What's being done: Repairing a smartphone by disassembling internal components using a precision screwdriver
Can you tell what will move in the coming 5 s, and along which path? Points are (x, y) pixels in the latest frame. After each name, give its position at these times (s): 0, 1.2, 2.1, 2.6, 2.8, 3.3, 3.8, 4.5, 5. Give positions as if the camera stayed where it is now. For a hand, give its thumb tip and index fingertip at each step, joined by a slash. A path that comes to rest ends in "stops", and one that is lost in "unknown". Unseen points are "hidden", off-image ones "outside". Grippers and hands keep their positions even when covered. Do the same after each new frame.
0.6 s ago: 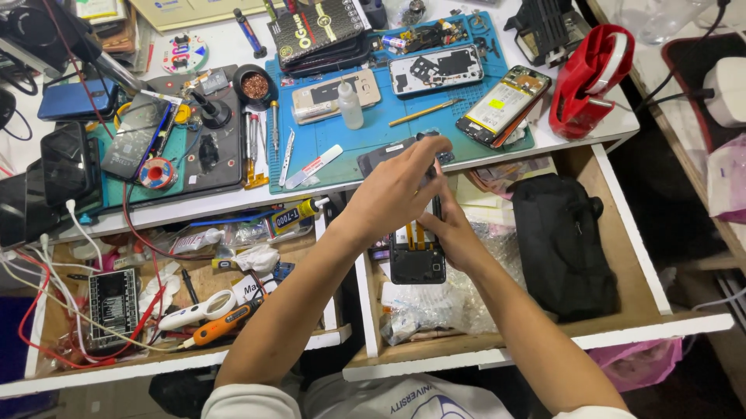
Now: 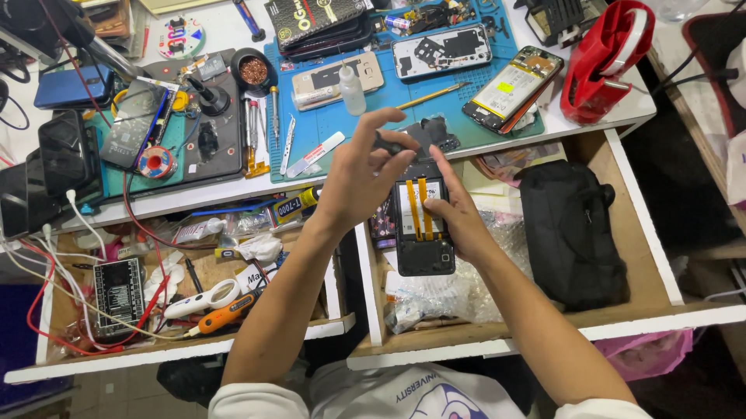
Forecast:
dark precision screwdriver: (392, 148) (385, 165) (410, 163) (408, 152) hidden hidden hidden (400, 162) (390, 147)
left hand: (404, 158)/(403, 115) (397, 168)/(395, 136) (402, 164)/(422, 150) (417, 152)/(411, 146) (416, 153)/(413, 151) (433, 151)/(409, 144) (427, 153)/(404, 139) (425, 159)/(402, 134) (402, 153)/(402, 126)
right hand: (415, 203)/(426, 144) (425, 187)/(420, 209) (424, 191)/(419, 211) (427, 189)/(418, 209) (424, 192)/(418, 212) (424, 190)/(419, 208) (424, 187)/(417, 207) (425, 185)/(416, 204) (427, 182)/(418, 201)

